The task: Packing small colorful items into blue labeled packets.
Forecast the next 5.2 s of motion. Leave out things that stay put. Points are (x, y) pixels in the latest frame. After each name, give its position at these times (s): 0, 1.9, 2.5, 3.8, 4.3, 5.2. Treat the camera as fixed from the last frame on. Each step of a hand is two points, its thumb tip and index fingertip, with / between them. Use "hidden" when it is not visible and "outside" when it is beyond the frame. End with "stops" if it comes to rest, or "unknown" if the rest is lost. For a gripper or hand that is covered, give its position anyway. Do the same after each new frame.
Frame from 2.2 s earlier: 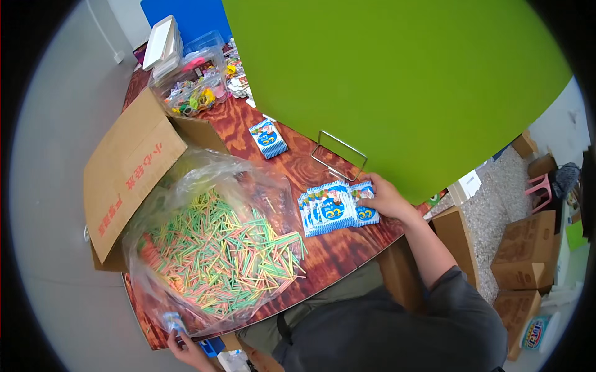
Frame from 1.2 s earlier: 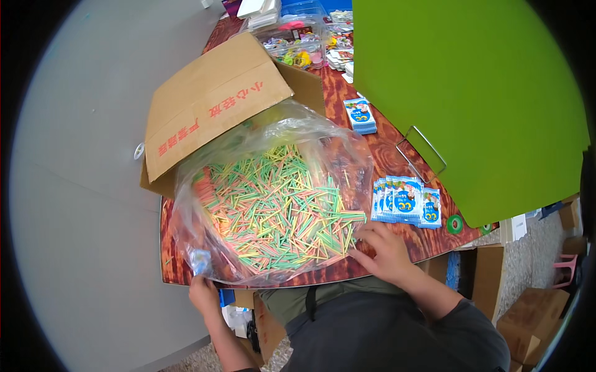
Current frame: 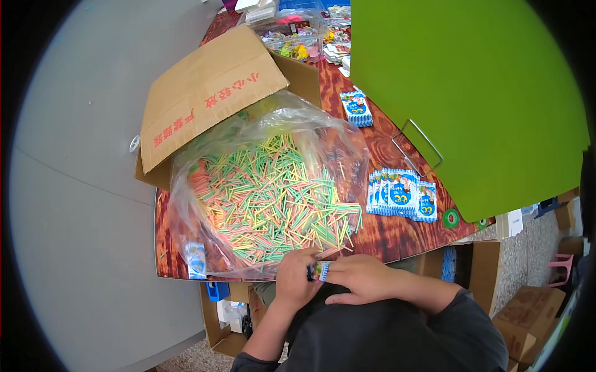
blue labeled packet: (319, 272) (298, 266) (298, 256) (282, 266) (282, 262) (332, 280)
bunch of colorful candy sticks: hidden (332, 215) (312, 201) (309, 201) (302, 234) (310, 241)
left hand: (322, 272)/(317, 262) (296, 271)/(291, 262) (305, 261)/(298, 248) (286, 268)/(281, 253) (274, 258)/(288, 247) (320, 281)/(323, 274)
right hand: (329, 301)/(327, 278) (328, 232)/(332, 226) (293, 208)/(295, 207) (294, 208)/(304, 199) (281, 237)/(282, 233) (296, 244)/(301, 238)

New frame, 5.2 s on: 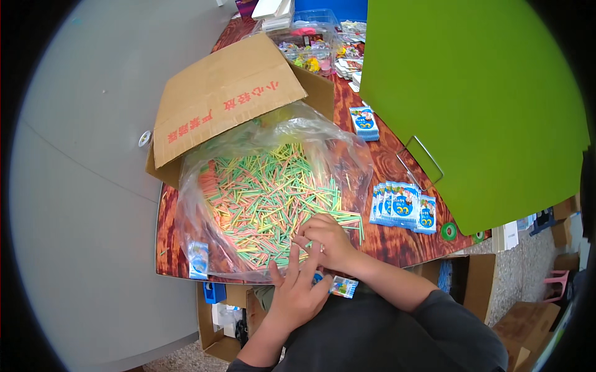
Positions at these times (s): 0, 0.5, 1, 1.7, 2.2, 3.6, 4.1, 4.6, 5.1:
blue labeled packet: (335, 285) (292, 264) (289, 283) (293, 284) (289, 274) (290, 281) (291, 283) stops
bunch of colorful candy sticks: (316, 246) (320, 254) (323, 249) (325, 249) (327, 248) (329, 248) (326, 237) (323, 227) (323, 223)
left hand: (323, 285)/(327, 278) (283, 259)/(293, 249) (301, 276)/(300, 265) (310, 282)/(301, 272) (297, 277)/(295, 268) (311, 280)/(299, 268) stops

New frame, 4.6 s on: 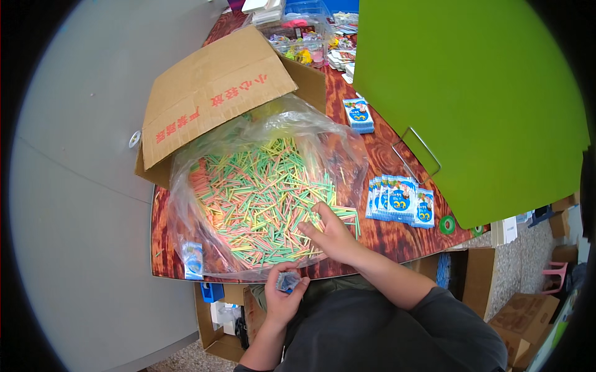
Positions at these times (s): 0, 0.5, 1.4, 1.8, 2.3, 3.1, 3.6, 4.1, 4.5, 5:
blue labeled packet: (288, 281) (291, 281) (296, 279) (300, 275) (309, 266) (309, 268) (307, 258) (329, 266) (324, 280) (415, 219)
bunch of colorful candy sticks: (318, 224) (318, 220) (322, 216) (330, 209) (334, 242) (319, 249) (306, 257) hidden hidden hidden
left hand: (308, 280)/(295, 266) (310, 280)/(297, 266) (312, 278)/(301, 264) (314, 274)/(303, 261) (314, 269)/(302, 249) (320, 270)/(310, 250) (320, 263)/(301, 252) (326, 270)/(325, 258) (331, 282)/(329, 269) (306, 278)/(303, 261)
right hand: (301, 224)/(304, 213) (304, 224)/(304, 216) (311, 218)/(306, 215) (313, 209)/(311, 214) (317, 218)/(315, 256) (298, 255)/(286, 252) (312, 265)/(314, 235) (333, 272)/(321, 251) (330, 280)/(311, 272) (412, 213)/(416, 186)

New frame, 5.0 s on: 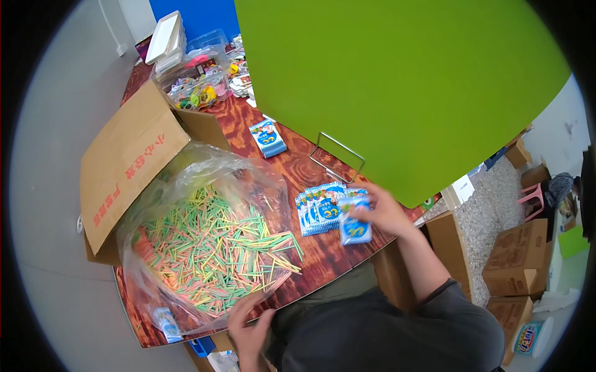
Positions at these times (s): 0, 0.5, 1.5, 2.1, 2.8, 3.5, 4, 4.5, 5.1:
blue labeled packet: (355, 220) (362, 205) stops
blue labeled packet: (167, 325) (167, 325) (164, 317) (231, 316) (265, 315) (250, 303) (252, 305) stops
bunch of colorful candy sticks: hidden hidden hidden hidden hidden (272, 240) (261, 237) (262, 232) (253, 225)
left hand: (269, 311)/(259, 297) (172, 338)/(161, 332) (170, 326)/(167, 329) (244, 310)/(237, 310) (276, 311)/(272, 300) (258, 309)/(245, 298) (261, 309)/(248, 299) stops
right hand: (349, 217)/(346, 188) (357, 200)/(362, 173) (319, 239)/(318, 221) (277, 322)/(260, 311) (292, 335)/(282, 318) (272, 258)/(281, 241) (259, 251)/(268, 225) (261, 248)/(276, 224) (256, 237)/(261, 230)

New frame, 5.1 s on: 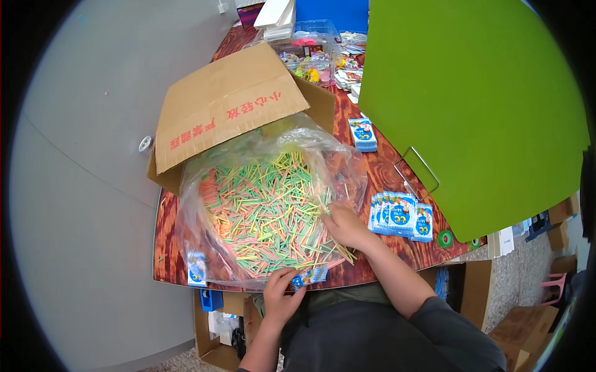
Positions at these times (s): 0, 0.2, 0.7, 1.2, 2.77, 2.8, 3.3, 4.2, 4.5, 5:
blue labeled packet: (309, 277) (307, 277) (306, 277) (300, 276) (282, 274) (287, 283) (317, 286) (322, 286) (324, 286) (283, 269)
bunch of colorful candy sticks: (323, 206) (317, 208) (306, 206) (308, 200) (312, 249) (311, 248) (307, 229) (314, 220) (322, 224) (317, 262)
left hand: (303, 286)/(296, 272) (302, 285)/(295, 272) (299, 287)/(293, 274) (301, 284)/(292, 271) (301, 276)/(288, 264) (304, 280)/(293, 269) (312, 292)/(307, 278) (314, 293)/(311, 280) (317, 292)/(312, 279) (292, 286)/(297, 268)
right hand: (322, 218)/(327, 214) (314, 216)/(313, 215) (306, 226)/(312, 213) (300, 208)/(298, 199) (293, 247)/(297, 244) (294, 246)/(298, 243) (296, 234)/(305, 224) (298, 235)/(318, 213) (301, 229)/(311, 226) (293, 255)/(297, 253)

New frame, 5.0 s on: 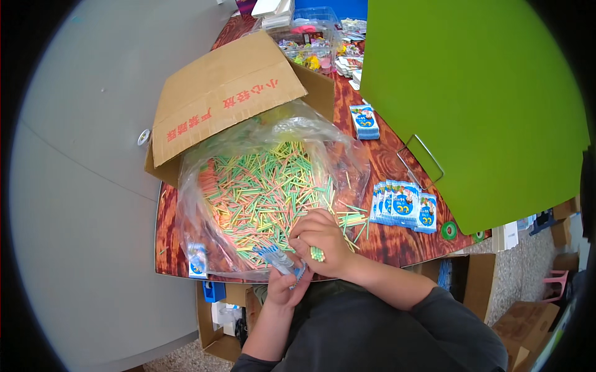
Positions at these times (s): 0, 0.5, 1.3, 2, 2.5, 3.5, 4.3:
blue labeled packet: (282, 260) (281, 267) (285, 271) (288, 271) (291, 271) (310, 269) (311, 264)
bunch of colorful candy sticks: (317, 253) (317, 255) (327, 256) (329, 256) (328, 254) (324, 250) (312, 259)
left hand: (291, 278)/(296, 259) (289, 282)/(293, 268) (302, 278)/(291, 264) (304, 278)/(293, 264) (307, 278)/(297, 264) (313, 276)/(306, 259) (323, 277)/(316, 253)
right hand: (291, 246)/(296, 244) (293, 247)/(298, 247) (301, 244)/(306, 246) (303, 243)/(308, 246) unknown

